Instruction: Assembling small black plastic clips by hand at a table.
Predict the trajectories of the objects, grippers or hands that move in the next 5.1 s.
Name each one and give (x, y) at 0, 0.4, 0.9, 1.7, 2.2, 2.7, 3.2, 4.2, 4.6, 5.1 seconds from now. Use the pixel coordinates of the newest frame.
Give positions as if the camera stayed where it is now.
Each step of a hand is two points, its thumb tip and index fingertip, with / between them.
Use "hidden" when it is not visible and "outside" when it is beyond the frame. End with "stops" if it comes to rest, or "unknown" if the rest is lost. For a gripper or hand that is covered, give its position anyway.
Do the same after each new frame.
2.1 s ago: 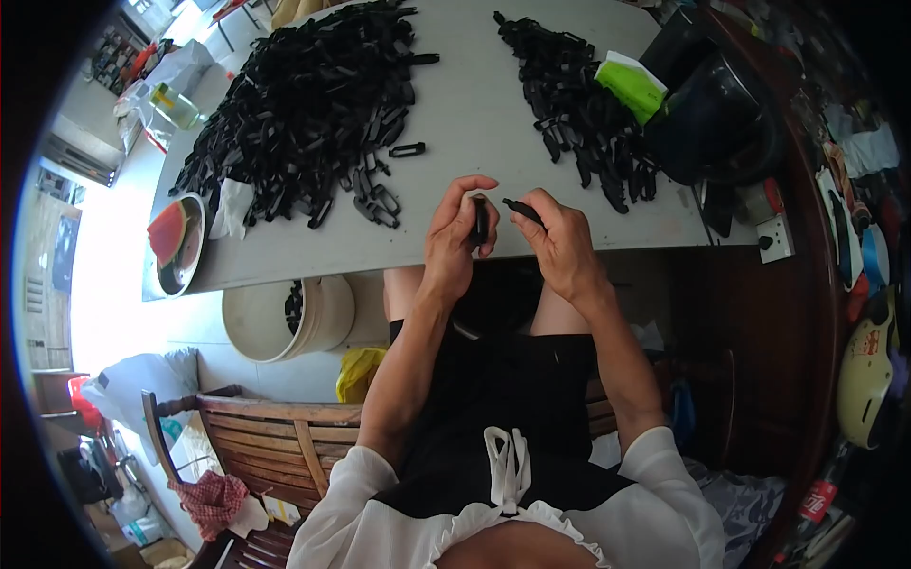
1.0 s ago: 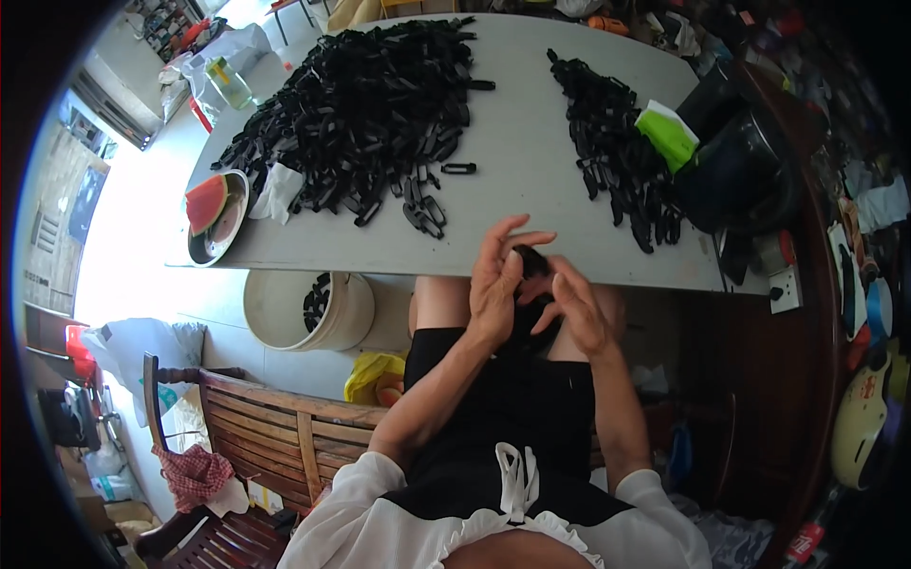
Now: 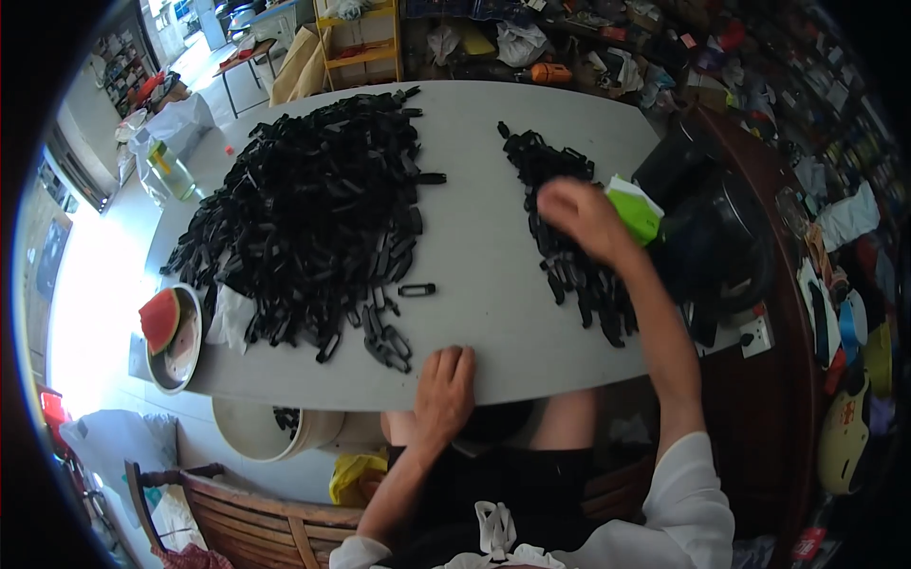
handful of black plastic clips: (527, 151) (529, 148) (506, 226) (507, 296) (504, 302) (504, 310) stops
black plastic clip body: hidden hidden hidden (467, 312) (469, 334) (462, 364) (472, 399) hidden hidden hidden
black plastic clip frame: hidden hidden hidden hidden hidden hidden (554, 303) (575, 327) (580, 337) (551, 388)
black plastic clip body: hidden hidden hidden hidden hidden hidden hidden hidden (462, 305) (499, 389)
left hand: (466, 371)/(470, 349) (467, 384)/(469, 358) (464, 372)/(467, 348) (475, 364)/(481, 321) (468, 361)/(478, 335) (464, 369)/(463, 356) (457, 387)/(471, 376) (485, 354)/(484, 341) (467, 312)/(466, 301) (486, 385)/(497, 375)
right hand: (542, 210)/(545, 212) (505, 132)/(518, 119) (475, 211)/(471, 195) (450, 182)/(443, 165) (490, 279)/(471, 262) (543, 335)/(551, 329) (551, 315)/(565, 315) (582, 332)/(568, 313) (580, 327)/(569, 326) (551, 386)/(546, 379)

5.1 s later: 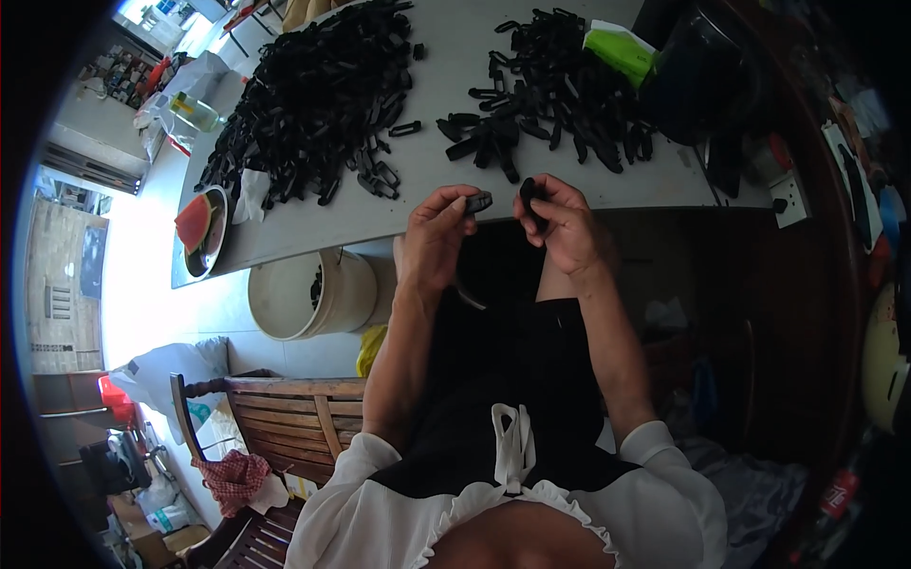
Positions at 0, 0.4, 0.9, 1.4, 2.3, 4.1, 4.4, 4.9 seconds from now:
black plastic clip frame: (532, 202) (506, 226) (495, 253) (504, 260) (498, 267) hidden hidden hidden
black plastic clip body: (477, 203) (477, 230) (459, 252) (486, 256) (474, 266) hidden hidden hidden
black plastic clip body: hidden hidden hidden hidden (458, 152) (453, 159) (494, 258) hidden
black plastic clip frame: (510, 168) (510, 168) (510, 168) (510, 168) (510, 168) (510, 168) (510, 168) (530, 171)
left hand: (463, 199)/(473, 188) (458, 222)/(473, 214) (475, 241)/(479, 240) (476, 236)/(489, 240) (462, 235)/(482, 252) (453, 179)/(446, 171) (488, 264)/(483, 250) (481, 191)/(476, 180)
right hand: (532, 199)/(526, 192) (505, 231)/(501, 231) (487, 254)/(483, 251) (497, 257)/(499, 238) (492, 264)/(492, 255) (526, 255)/(531, 249) (515, 184)/(530, 178) (526, 181)/(529, 186)

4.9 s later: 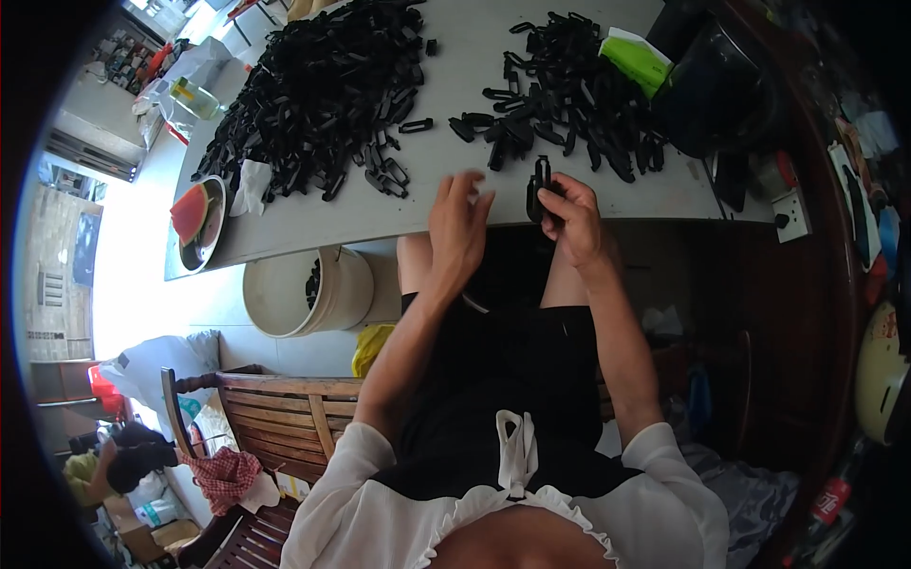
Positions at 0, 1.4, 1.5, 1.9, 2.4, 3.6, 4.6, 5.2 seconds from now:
watermelon slice: (189, 212) (189, 212) (189, 212) (189, 212) (189, 212) (189, 212) (475, 129) (666, 285)
shallow steel bowl: (202, 225) (202, 225) (202, 225) (202, 225) (202, 225) (202, 225) (495, 179) (650, 321)
black plastic clip frame: (542, 176) (511, 210) (507, 215) (499, 240) (494, 249) hidden hidden hidden
black plastic clip body: (461, 129) (474, 222) (474, 232) (475, 241) (481, 244) hidden hidden hidden
left hand: (492, 194)/(486, 183) (452, 197)/(486, 217) (456, 199)/(487, 225) (457, 204)/(487, 233) (473, 210)/(487, 242) (483, 242)/(490, 241) (469, 263)/(476, 263) (457, 231)/(466, 232)
right hand: (538, 186)/(540, 191) (520, 220)/(516, 220) (511, 224)/(514, 222) (502, 240)/(505, 231) (498, 254)/(508, 251) (532, 244)/(531, 246) (564, 214)/(574, 222) (661, 376)/(664, 376)

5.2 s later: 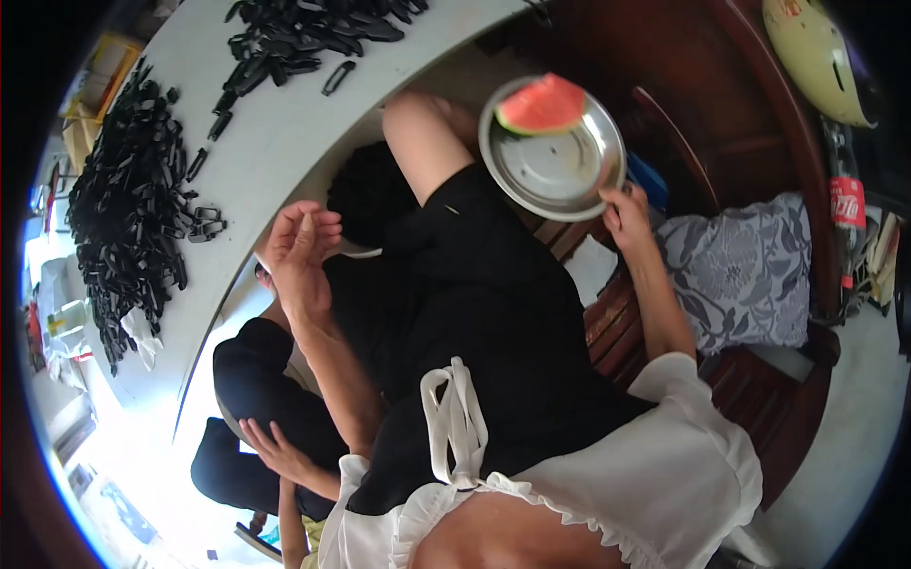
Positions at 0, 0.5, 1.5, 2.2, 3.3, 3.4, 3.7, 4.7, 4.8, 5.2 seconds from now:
watermelon slice: (542, 105) (457, 112) (235, 178) (232, 154) (238, 159) (240, 159) (238, 162) (230, 206) (244, 189) (288, 123)
shallow steel bowl: (552, 148) (496, 151) (283, 186) (269, 176) (269, 176) (269, 176) (269, 176) (278, 190) (287, 177) (322, 138)
left hand: (308, 213)/(316, 205) (355, 222)/(359, 218) (280, 248)/(259, 228) (230, 241)/(213, 234) (250, 202)/(217, 202) (249, 200)/(215, 201) (247, 203)/(217, 205) (290, 259)/(241, 274) (295, 248)/(237, 266) (305, 202)/(256, 203)
right hand: (602, 189)/(605, 186) (596, 169)/(588, 156) (368, 130)/(374, 128) (390, 91)/(359, 79) (276, 115)/(261, 114) (276, 112)/(260, 113) (271, 103)/(269, 116) (339, 110)/(329, 112) (353, 99)/(342, 101) (391, 83)/(383, 84)

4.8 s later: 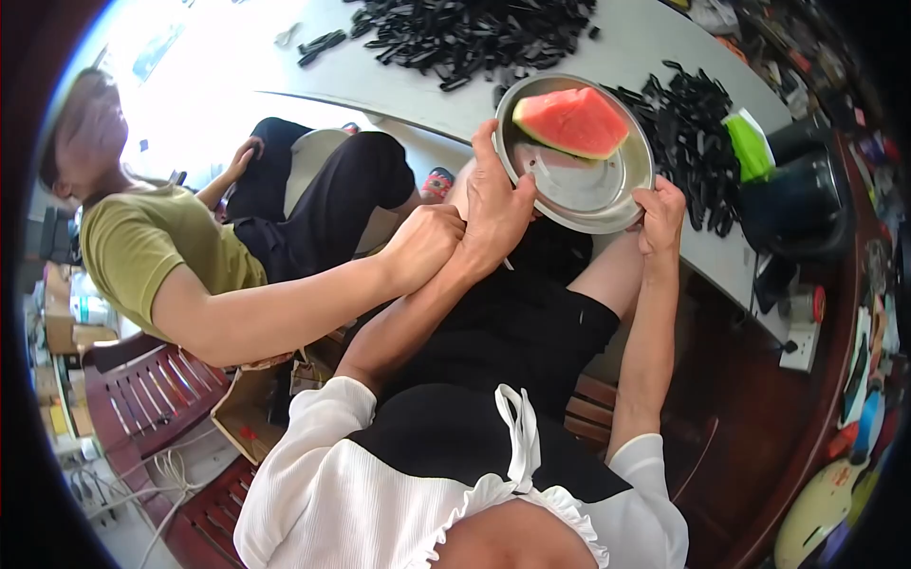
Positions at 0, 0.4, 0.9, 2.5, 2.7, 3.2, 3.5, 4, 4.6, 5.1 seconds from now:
watermelon slice: (571, 122) (618, 145) (602, 123) (606, 127) (605, 120) (599, 119) (599, 119) (599, 119) (599, 119) (516, 231)
shallow steel bowl: (575, 154) (608, 173) (593, 150) (592, 154) (601, 149) (583, 141) (589, 148) (362, 128) stops
left hand: (524, 174)/(494, 125) (551, 174)/(538, 132) (445, 90)/(445, 69) (424, 178)/(422, 186) (354, 223)/(344, 230) (508, 253)/(501, 245) (458, 333)/(467, 329) (472, 294)/(482, 285) (495, 278)/(515, 241) (459, 208)/(468, 191)
right hand: (636, 187)/(630, 179) (652, 211)/(649, 205) (637, 190)/(632, 185) (628, 190)/(624, 181) (641, 179)/(635, 183) (644, 169)/(660, 171) (636, 181)/(642, 179) (619, 168)/(609, 173) (669, 234)/(626, 203) (540, 287)/(575, 232)

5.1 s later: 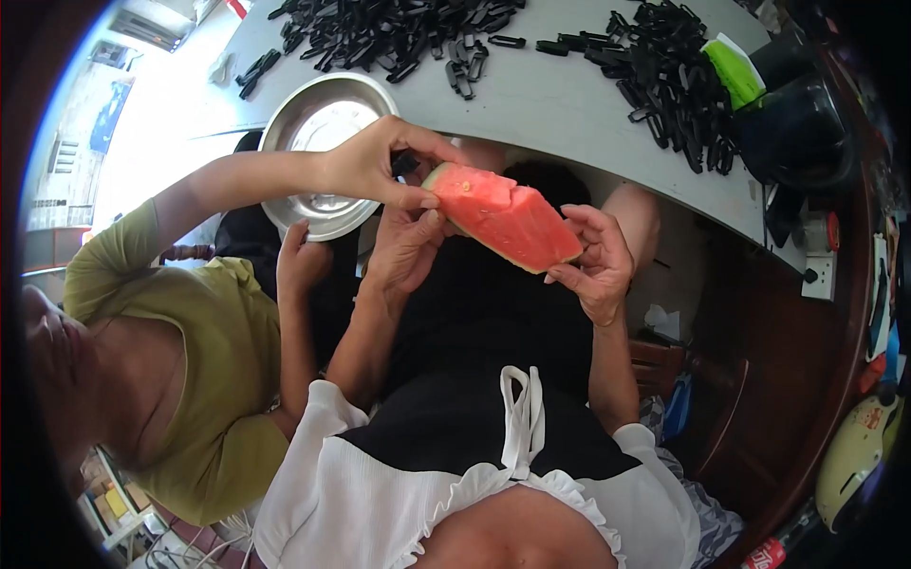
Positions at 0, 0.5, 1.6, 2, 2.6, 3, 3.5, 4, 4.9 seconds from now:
watermelon slice: (504, 216) (536, 179) (557, 157) (558, 160) (565, 212) (566, 214) (563, 300) (748, 139) (729, 102)
left hand: (438, 208)/(444, 184) (475, 201)/(481, 151) (503, 158)/(509, 135) (531, 184)/(506, 133) (523, 202)/(524, 152) (519, 204)/(532, 149) (484, 286)/(473, 176) (412, 375)/(415, 391) (573, 167)/(614, 99)
right hand: (542, 271)/(568, 204) (593, 231)/(596, 193) (593, 199)/(615, 166) (582, 195)/(618, 161) (651, 222)/(639, 190) (654, 224)/(647, 197) (679, 275)/(678, 228) (724, 333)/(754, 281) (738, 252)/(751, 207)

